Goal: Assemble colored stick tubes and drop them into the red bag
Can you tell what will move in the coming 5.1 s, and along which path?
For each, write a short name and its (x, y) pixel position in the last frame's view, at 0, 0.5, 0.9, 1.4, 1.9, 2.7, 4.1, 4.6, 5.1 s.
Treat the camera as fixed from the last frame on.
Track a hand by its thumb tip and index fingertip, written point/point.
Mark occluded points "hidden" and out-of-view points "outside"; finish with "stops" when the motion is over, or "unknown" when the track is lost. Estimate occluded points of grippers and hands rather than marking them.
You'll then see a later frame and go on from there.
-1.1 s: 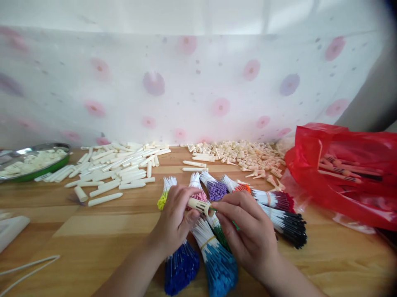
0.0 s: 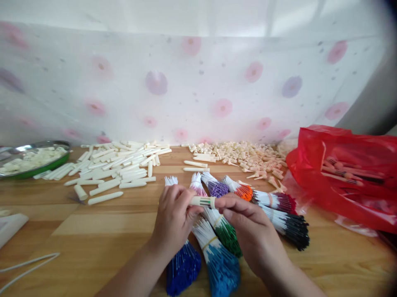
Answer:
cream slotted pen barrel: (202, 201) (203, 213) (208, 231) (209, 228) (208, 226) (205, 227) (204, 218) (200, 214) (206, 208)
light blue-tipped refill stick: hidden hidden hidden hidden hidden (220, 231) hidden (227, 221) (217, 210)
left hand: (201, 204)/(198, 194) (212, 223)/(202, 224) (203, 232)/(209, 238) (203, 232)/(204, 238) (202, 231)/(201, 235) (213, 235)/(210, 238) (216, 222)/(218, 212) (208, 214)/(207, 207) (204, 213)/(208, 201)
right hand: (226, 206)/(219, 202) (246, 255)/(241, 257) (229, 262)/(225, 259) (218, 259)/(220, 258) (224, 251)/(224, 256) (230, 237)/(227, 240) unknown

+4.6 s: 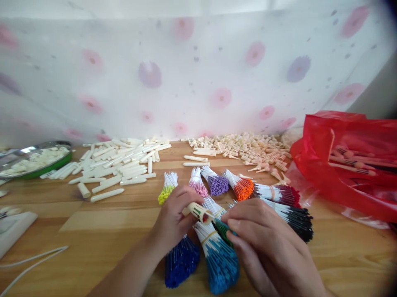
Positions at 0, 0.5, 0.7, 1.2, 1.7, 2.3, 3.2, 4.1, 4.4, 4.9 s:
cream slotted pen barrel: (197, 211) (202, 205) (203, 207) (201, 201) (184, 186) (196, 193) (201, 224) (183, 205) (180, 207) (186, 206)
light blue-tipped refill stick: (220, 223) (213, 209) hidden hidden hidden hidden hidden hidden hidden hidden
dark blue-tipped refill stick: hidden hidden hidden hidden hidden hidden (219, 228) (203, 200) (205, 202) (235, 249)
left hand: (205, 212)/(205, 204) (199, 211)/(205, 198) (200, 213)/(204, 199) (199, 208)/(198, 192) (191, 196)/(188, 193) (203, 204)/(201, 208) (209, 232)/(201, 233) (199, 206)/(201, 202) (201, 209)/(203, 206) (199, 203)/(200, 200)
right hand: (232, 235)/(223, 230) (222, 212)/(215, 210) (220, 211)/(217, 215) (217, 207)/(212, 209) (205, 233)/(201, 236) (195, 247)/(197, 243) (229, 233)/(227, 241) (209, 198)/(209, 194) (209, 201)/(206, 197) (249, 271)/(253, 264)

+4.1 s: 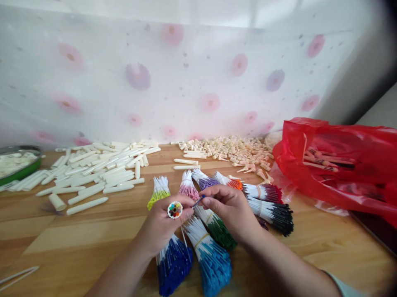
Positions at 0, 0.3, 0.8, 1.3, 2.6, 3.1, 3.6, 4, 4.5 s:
cream slotted pen barrel: (175, 210) (172, 213) (179, 211) (182, 214) (187, 207) (190, 208) (192, 207) (189, 203) (189, 204)
dark blue-tipped refill stick: (196, 204) (198, 206) (229, 248) (203, 240) (203, 218) (200, 213) hidden hidden hidden
left hand: (192, 210)/(194, 206) (194, 213)/(196, 210) (191, 208)/(192, 205) (193, 210)/(196, 208) (186, 214)/(192, 195) (189, 216)/(192, 196) (191, 214)/(191, 194) (190, 209)/(187, 192) (191, 208)/(190, 198)
right hand: (202, 202)/(202, 197) (202, 204)/(199, 201) (243, 268)/(247, 259) (216, 258)/(211, 262) (212, 221)/(202, 219) (208, 215)/(203, 218) (210, 210)/(202, 215) (205, 209)/(199, 209) (207, 213)/(199, 211)

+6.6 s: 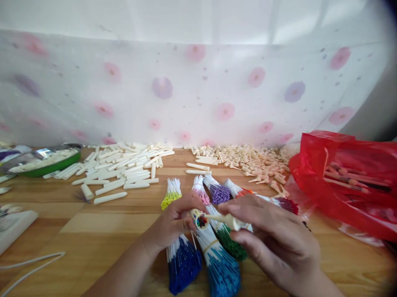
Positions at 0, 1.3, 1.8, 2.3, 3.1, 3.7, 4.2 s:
cream slotted pen barrel: (198, 219) (206, 214) (211, 214) (216, 213) (211, 212) (204, 218) (205, 222)
cream cap with stem: (226, 220) (215, 208) (219, 205) (225, 206) (220, 204) (229, 223) (223, 232)
left hand: (199, 223)/(207, 217) (206, 217)/(206, 228) (209, 215)/(210, 237) (215, 218)/(217, 230) (209, 215)/(213, 225) (206, 223)/(216, 214) (207, 224)/(215, 218)
right hand: (232, 234)/(227, 208) (219, 208)/(212, 206) (221, 196)/(226, 211) (226, 195)/(242, 215) (222, 200)/(227, 210) (238, 237)/(230, 221) (225, 255)/(219, 233)

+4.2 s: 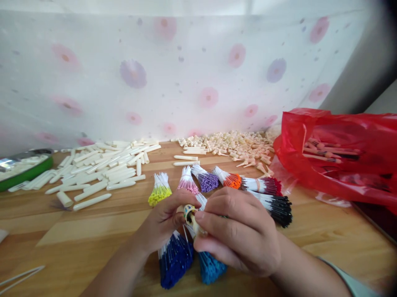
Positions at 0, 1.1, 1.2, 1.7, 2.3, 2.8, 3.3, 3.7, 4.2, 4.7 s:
cream slotted pen barrel: (189, 214) (194, 205) (194, 204) (196, 207) (195, 203) (194, 207) (188, 214) (185, 214) (157, 186) (173, 187)
cream cap with stem: (197, 224) (201, 196) (201, 194) (203, 191) (203, 192) (200, 187) (195, 185) (191, 181) (158, 166) (179, 175)
left hand: (190, 215)/(199, 208) (194, 209)/(193, 223) (195, 207)/(192, 223) (196, 205)/(203, 212) (200, 205)/(194, 220) (197, 203)/(205, 214) (191, 200)/(199, 213) (186, 197)/(196, 214) (157, 179)/(167, 182) (172, 190)/(178, 194)
right hand: (198, 248)/(194, 226) (204, 187)/(207, 202) (204, 184)/(210, 201) (206, 184)/(202, 193) (203, 187)/(206, 194) (201, 178)/(199, 187) (189, 196)/(187, 183) (191, 207)/(187, 173) (200, 187)/(202, 160) (185, 198)/(180, 188)

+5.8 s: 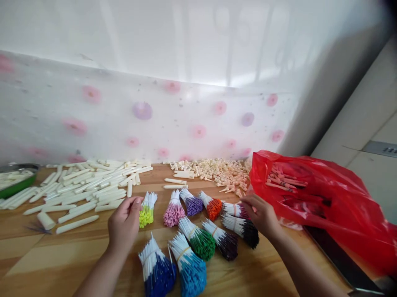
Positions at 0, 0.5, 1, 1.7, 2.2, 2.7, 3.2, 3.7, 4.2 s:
cream slotted pen barrel: (176, 186) (176, 186) (153, 191) (151, 202) (153, 205) (156, 210) (160, 216) (163, 213) (173, 231)
yellow-tipped refill stick: hidden hidden hidden hidden hidden hidden (160, 236) (172, 225) (211, 233)
left hand: (139, 199)/(141, 199) (152, 213)/(153, 205) (146, 204)/(143, 190) (155, 211)/(154, 208) unknown
right hand: (248, 198)/(245, 196) (184, 185)/(185, 182) (161, 193)/(161, 188) (159, 220)/(163, 214) (158, 217)/(162, 210) (157, 222)/(163, 215) (175, 229)/(172, 232) (179, 222)/(177, 216) (224, 242)/(221, 231)

